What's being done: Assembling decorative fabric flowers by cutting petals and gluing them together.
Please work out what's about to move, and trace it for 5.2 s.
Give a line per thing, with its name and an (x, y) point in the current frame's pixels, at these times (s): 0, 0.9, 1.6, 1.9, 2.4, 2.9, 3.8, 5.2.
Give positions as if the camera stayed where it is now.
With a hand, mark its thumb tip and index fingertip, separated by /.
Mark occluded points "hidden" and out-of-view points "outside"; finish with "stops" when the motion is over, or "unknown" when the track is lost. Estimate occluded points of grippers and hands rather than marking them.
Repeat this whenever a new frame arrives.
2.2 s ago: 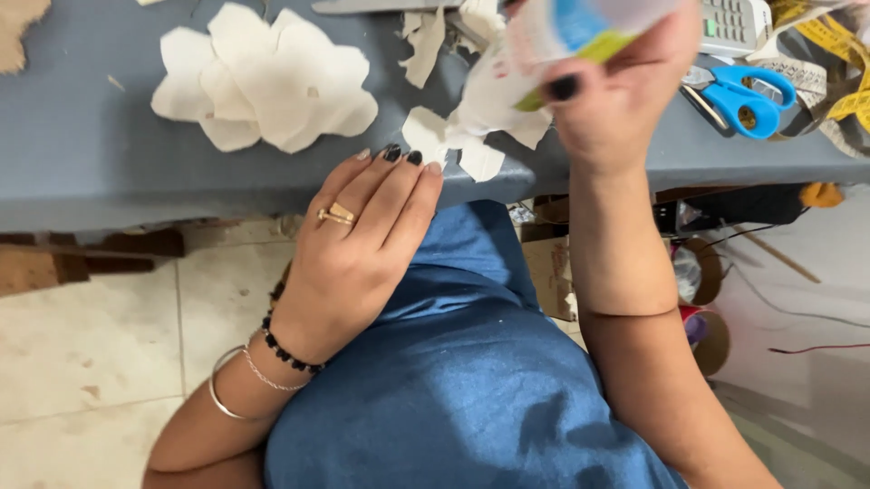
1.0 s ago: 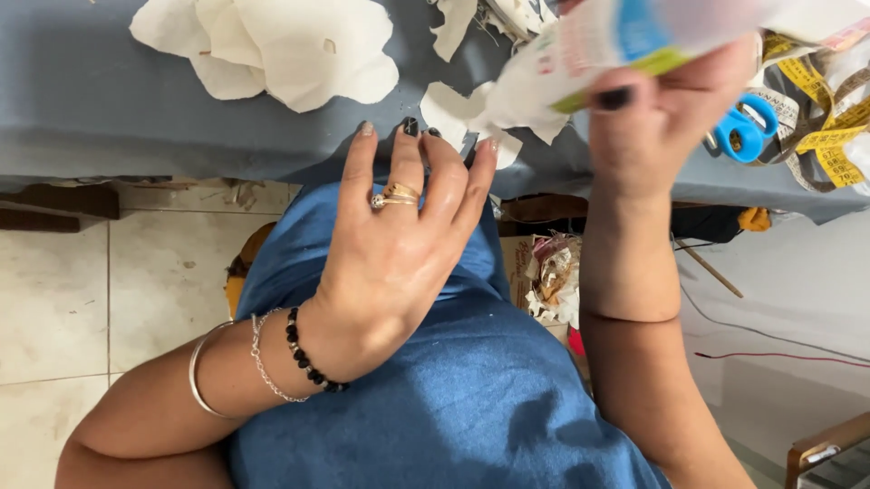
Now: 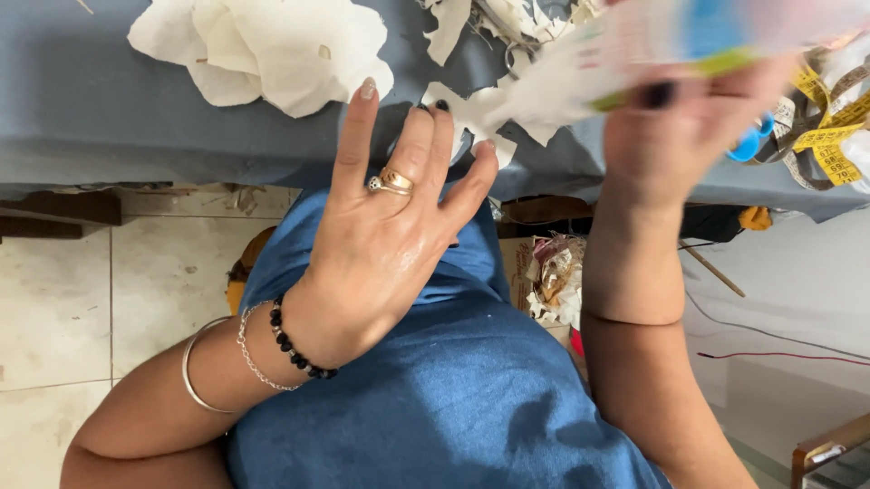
clear plastic glue bottle: (659, 41) (687, 46) (627, 59) (615, 40) (544, 36) (544, 34) (586, 32) (575, 26)
left hand: (387, 173)/(483, 143) (458, 244)/(497, 142) (457, 244)/(498, 142) (458, 253)/(510, 145) stops
right hand: (650, 57)/outside (706, 85)/(754, 5) (579, 91)/(584, 79) (579, 80)/(599, 54) (586, 1)/(620, 59) outside/(549, 38) (572, 65)/(581, 69) (591, 52)/outside

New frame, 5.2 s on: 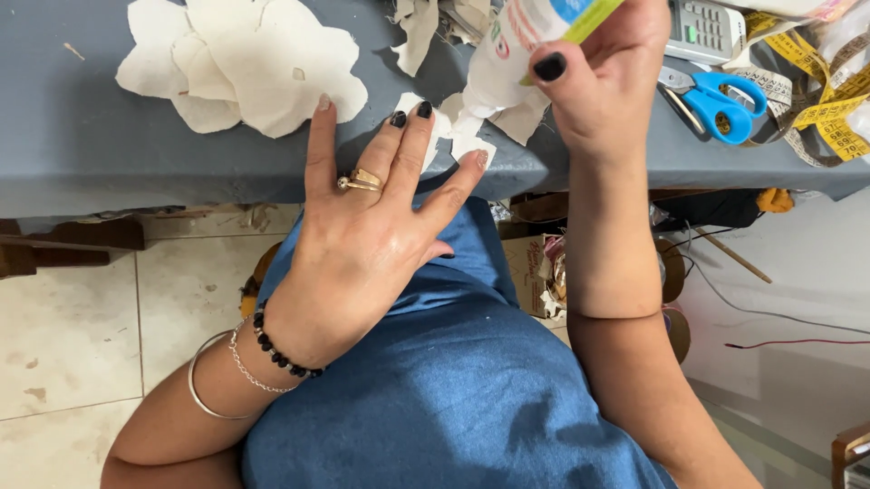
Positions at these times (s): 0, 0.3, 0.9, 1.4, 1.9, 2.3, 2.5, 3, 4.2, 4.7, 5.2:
clear plastic glue bottle: (533, 27) (542, 22) (546, 14) (542, 20) (542, 21) (538, 22) (537, 23) (536, 21) (574, 23) (648, 59) (609, 67)
right hand: (550, 51)/outside (542, 89)/outside (522, 81)/outside (546, 79)/outside (539, 70)/outside (534, 70)/outside (533, 69)/outside (532, 68)/outside (556, 81)/(534, 4) (611, 137)/(607, 13) (562, 143)/(563, 41)

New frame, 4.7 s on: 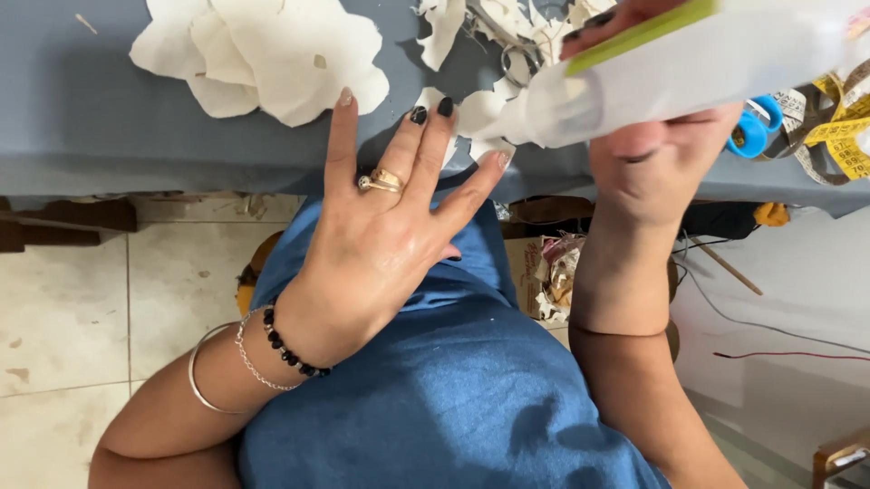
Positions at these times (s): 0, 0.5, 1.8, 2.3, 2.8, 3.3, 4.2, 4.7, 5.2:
clear plastic glue bottle: (687, 65) (649, 71) (664, 49) (611, 36) (605, 52) (605, 49) (618, 52) (596, 55) (606, 47)
left hand: (454, 251)/(505, 147) (461, 244)/(494, 156) (455, 233)/(491, 155) (454, 244)/(494, 158) (456, 247)/(494, 156) (455, 255)/(496, 157) (451, 257)/(496, 157) stops
right hand: (643, 143)/(645, 15) (595, 146)/(599, 41) (614, 109)/(659, 79) (552, 81)/(597, 74) (538, 116)/(566, 63) (531, 108)/(543, 69) (571, 129)/(545, 52) (536, 132)/(530, 66) (540, 120)/(533, 58)

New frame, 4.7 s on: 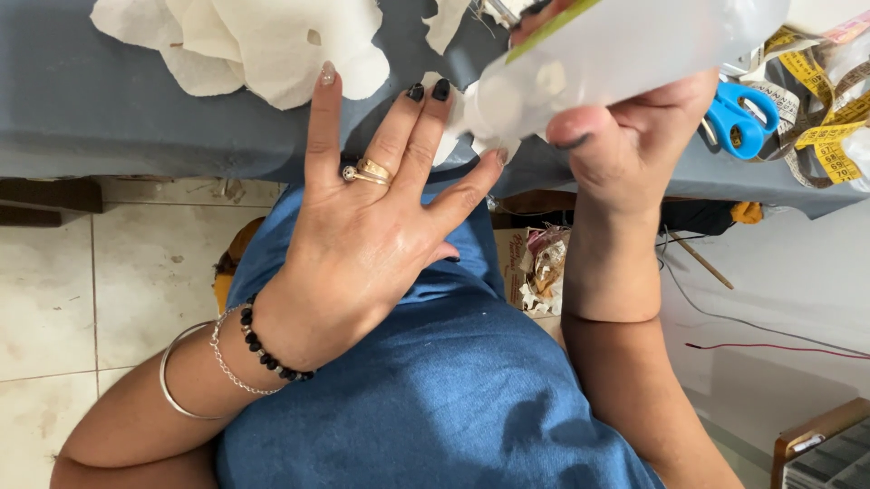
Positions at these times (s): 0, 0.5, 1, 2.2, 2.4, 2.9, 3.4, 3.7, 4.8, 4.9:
clear plastic glue bottle: (625, 48) (637, 40) (651, 36) (611, 25) (614, 34) (698, 29) (656, 45) (634, 30) (619, 25) (617, 24)
left hand: (450, 254)/(501, 150) (446, 256)/(504, 153) (448, 254)/(504, 152) (451, 245)/(498, 152) (454, 260)/(451, 153) (448, 250)/(441, 144) stops
right hand: (559, 129)/(549, 56) (564, 117)/(552, 48) (589, 115)/(597, 77) (573, 77)/(591, 28) (581, 86)/(601, 6) (689, 70)/outside (580, 124)/(572, 37) (587, 97)/outside unknown

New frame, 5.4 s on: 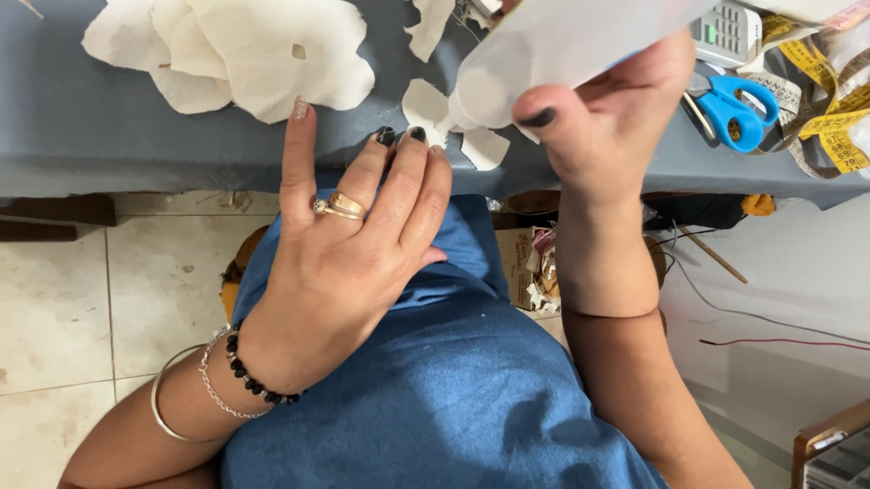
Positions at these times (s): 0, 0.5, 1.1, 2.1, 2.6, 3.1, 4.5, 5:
clear plastic glue bottle: (578, 34) (641, 17) (622, 59) (672, 22) (609, 52) (671, 25) (692, 60) (694, 60)
left hand: (443, 243)/(427, 151) (441, 242)/(427, 153) (442, 245)/(429, 150) (440, 245)/(429, 151) (445, 247)/(430, 151) (445, 246)/(431, 149) (452, 256)/(472, 139) (452, 263)/(469, 143)
right hand: (543, 106)/(569, 13) (669, 45)/outside (508, 131)/(524, 99) (633, 89)/outside (514, 115)/(526, 48) (618, 90)/(680, 45) (614, 134)/(633, 103) (627, 130)/(645, 125)

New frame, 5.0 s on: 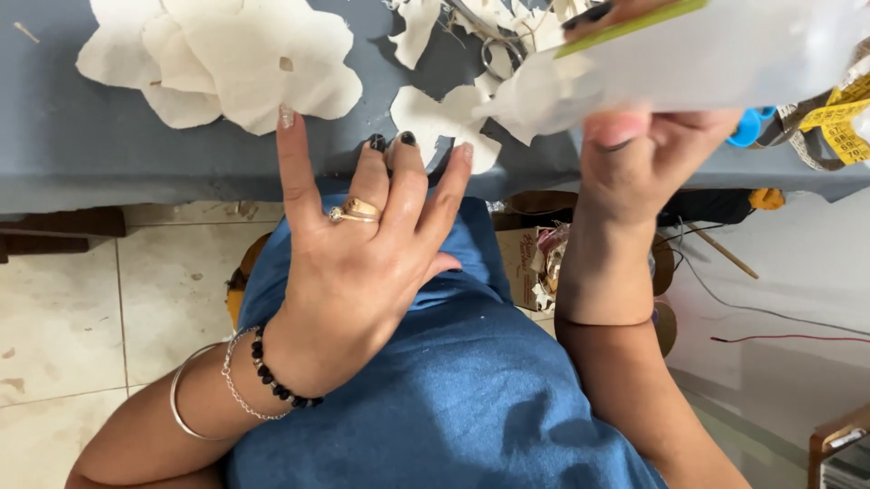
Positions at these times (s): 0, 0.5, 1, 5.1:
clear plastic glue bottle: (680, 57) (625, 54) (621, 69) hidden
left hand: (449, 265)/(461, 146) (450, 276)/(472, 160) (450, 276)/(458, 166) (408, 258)/(398, 254)
right hand: (613, 130)/(636, 123) (553, 114)/(545, 76) (538, 130)/(531, 76) (745, 31)/(719, 55)

